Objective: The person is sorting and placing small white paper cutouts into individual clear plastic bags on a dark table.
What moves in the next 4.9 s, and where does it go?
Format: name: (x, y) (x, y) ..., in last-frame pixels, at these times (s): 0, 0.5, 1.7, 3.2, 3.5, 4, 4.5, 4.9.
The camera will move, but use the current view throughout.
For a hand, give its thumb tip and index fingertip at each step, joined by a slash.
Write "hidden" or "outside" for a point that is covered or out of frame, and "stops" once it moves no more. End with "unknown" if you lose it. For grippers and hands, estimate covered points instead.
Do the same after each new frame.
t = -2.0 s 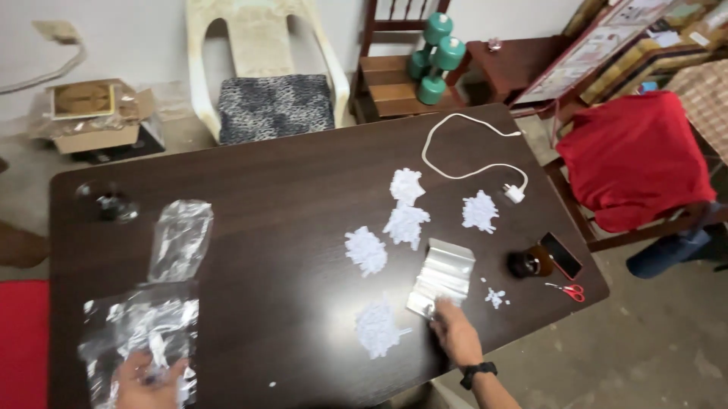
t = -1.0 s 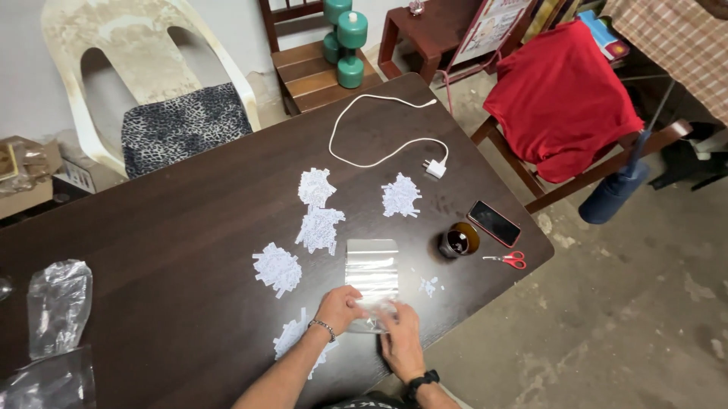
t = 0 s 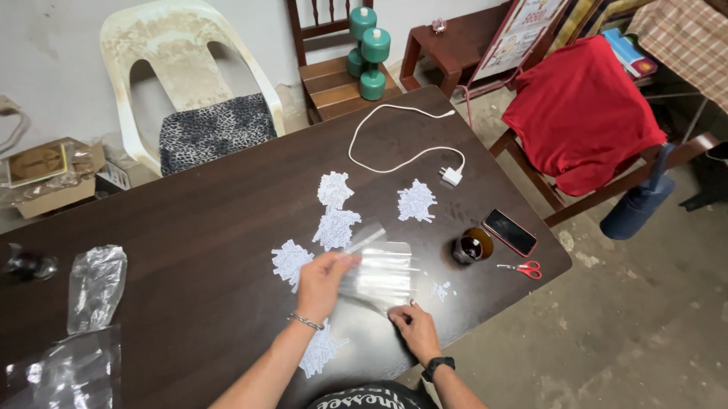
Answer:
clear plastic bag: (362, 273) (355, 289) (261, 344) (246, 333) (275, 329) (285, 314) (306, 320) (401, 343)
left hand: (348, 258)/(358, 259) (346, 284)/(343, 300) (258, 343)/(255, 343) (246, 351)/(235, 296) (260, 321)/(259, 329) (272, 301)/(270, 305) (291, 310)/(290, 313) (312, 378)/(299, 325)
right hand: (391, 314)/(387, 315) (354, 300)/(364, 235) (273, 313)/(271, 309) (265, 313)/(273, 296) (275, 307)/(277, 284) (301, 273)/(290, 270) (321, 298)/(320, 295) (447, 333)/(450, 322)

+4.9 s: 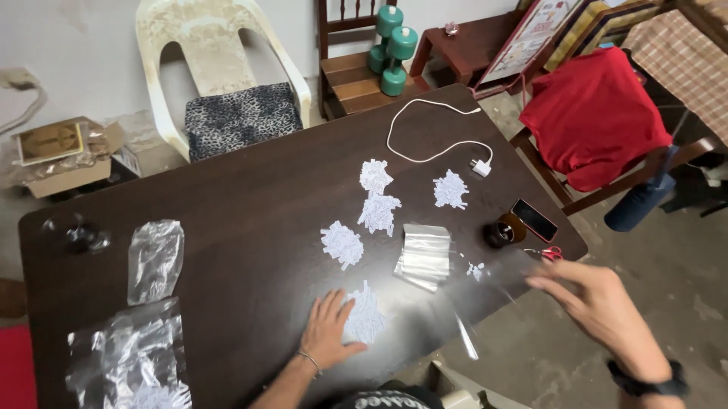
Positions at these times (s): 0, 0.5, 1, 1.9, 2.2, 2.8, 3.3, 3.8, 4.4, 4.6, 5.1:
clear plastic bag: (483, 301) (528, 315) (460, 282) (470, 283) (398, 282) (290, 276) (276, 285) (237, 318) (232, 312) (232, 313) (224, 322)
pile of white paper cutouts: (364, 316) (315, 316) (264, 316) (274, 317) (257, 315) (275, 299) (271, 308) (191, 298) (212, 286) (212, 282) (221, 285)
left hand: (368, 347)/(353, 299) (380, 318)/(385, 306) (302, 305)/(301, 298) (360, 342)/(342, 300) (320, 327)/(298, 298) (275, 311)/(255, 304) (269, 315)/(262, 305) (189, 294)/(169, 301) (218, 284)/(202, 295) (216, 284)/(200, 291) (215, 308)/(229, 313)
right hand: (532, 289)/(531, 281) (581, 320)/(574, 315) (506, 277)/(497, 270) (508, 276)/(507, 272) (428, 289)/(419, 283) (292, 263)/(294, 261) (284, 271)/(291, 268) (257, 317)/(263, 312) (243, 316)/(241, 315) (236, 322)/(236, 321) (228, 331)/(232, 328)

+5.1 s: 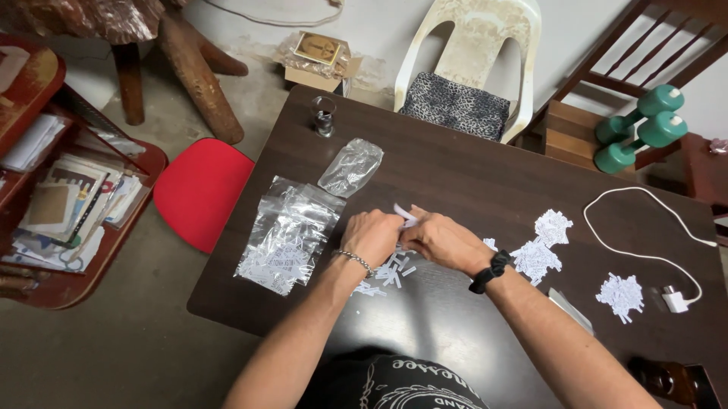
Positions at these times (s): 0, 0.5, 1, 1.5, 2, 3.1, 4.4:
clear plastic bag: (398, 242) (397, 243) (403, 243) (414, 230) (458, 223) (455, 221) (415, 245)
pile of white paper cutouts: (404, 216) (402, 233) (400, 252) (408, 243) (446, 241) (446, 235) (410, 262)
left hand: (393, 228)/(397, 239) (388, 226)/(390, 226) (407, 212)/(411, 211) (367, 306)/(349, 251) (398, 297)/(390, 241) (368, 301)/(376, 298) (359, 282)/(361, 279)
right hand: (397, 250)/(399, 251) (403, 249)/(401, 250) (416, 243)/(416, 243) (431, 234)/(430, 235) (480, 231)/(480, 228) (472, 236)/(473, 233) (437, 249)/(436, 247)

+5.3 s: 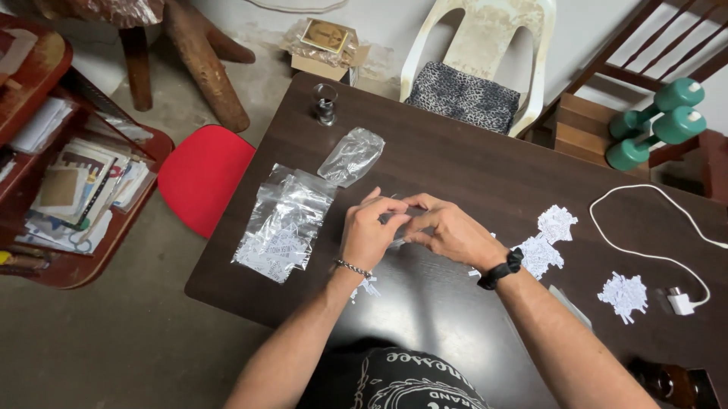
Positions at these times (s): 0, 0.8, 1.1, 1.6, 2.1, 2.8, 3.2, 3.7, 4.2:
clear plastic bag: (395, 225) (424, 233) (444, 233) (428, 230) (427, 231) (414, 239) (434, 220) (458, 245) (430, 233)
pile of white paper cutouts: hidden (418, 249) (440, 249) (420, 242) (420, 245) (413, 252) (423, 232) (451, 262) (422, 244)
left hand: (410, 215)/(405, 208) (393, 283)/(385, 259) (370, 273)/(368, 256) (374, 284)/(375, 281) (378, 264)/(382, 267) (427, 224)/(425, 209) (382, 295)/(353, 252) (385, 299)/(392, 296) (361, 297)/(367, 289)
right hand: (404, 240)/(404, 240) (447, 247)/(444, 246) (456, 242)/(455, 242) (453, 242)/(451, 242) (445, 248)/(444, 248) (424, 250)/(421, 248) (456, 238)/(456, 236) (477, 255)/(476, 254) (461, 247)/(458, 246)

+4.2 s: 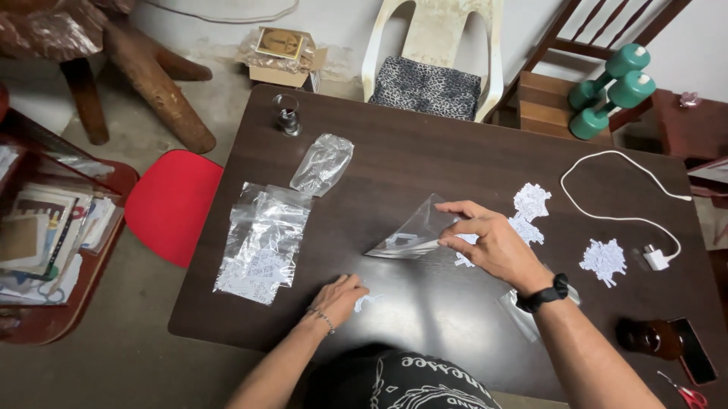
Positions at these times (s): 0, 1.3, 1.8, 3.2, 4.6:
clear plastic bag: (412, 232) (435, 241) (425, 246) stops
pile of white paper cutouts: (405, 244) (430, 255) (419, 260) (408, 271) (417, 269)
left hand: (355, 304)/(359, 295) (374, 300)/(377, 302) (365, 296)/(370, 293) (391, 265)/(372, 229) (419, 247)/(420, 250)
right hand: (444, 242)/(441, 241) (458, 250)/(457, 250) (450, 258)/(449, 257) (434, 250)/(432, 249) (463, 275)/(489, 180)

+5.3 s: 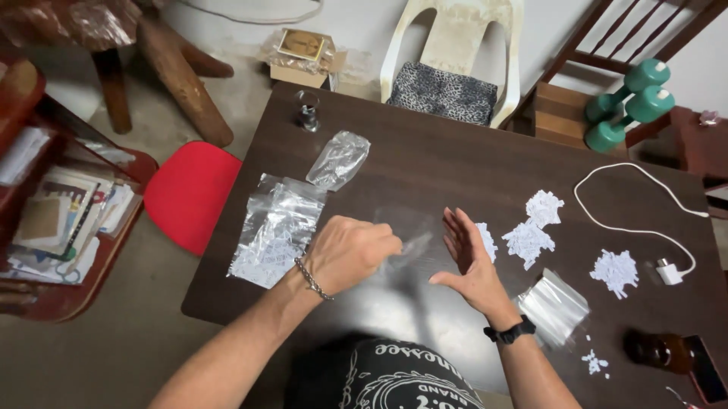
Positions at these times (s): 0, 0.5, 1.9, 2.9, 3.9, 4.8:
clear plastic bag: (400, 244) (380, 242) (285, 228) (315, 213) stops
pile of white paper cutouts: hidden hidden (277, 261) (311, 245) stops
clear plastic bag: hidden hidden hidden (547, 310) (554, 313) (523, 330)
left hand: (397, 240)/(389, 253) (371, 292)/(330, 210) (282, 279)/(266, 262) (385, 314)/(384, 288) (535, 311)/(524, 290) (523, 321)/(521, 313)
right hand: (427, 284)/(458, 211) (373, 260)/(372, 253) (318, 177)/(330, 167) (535, 336)/(565, 324) (562, 330)/(555, 323) (585, 309)/(580, 317)

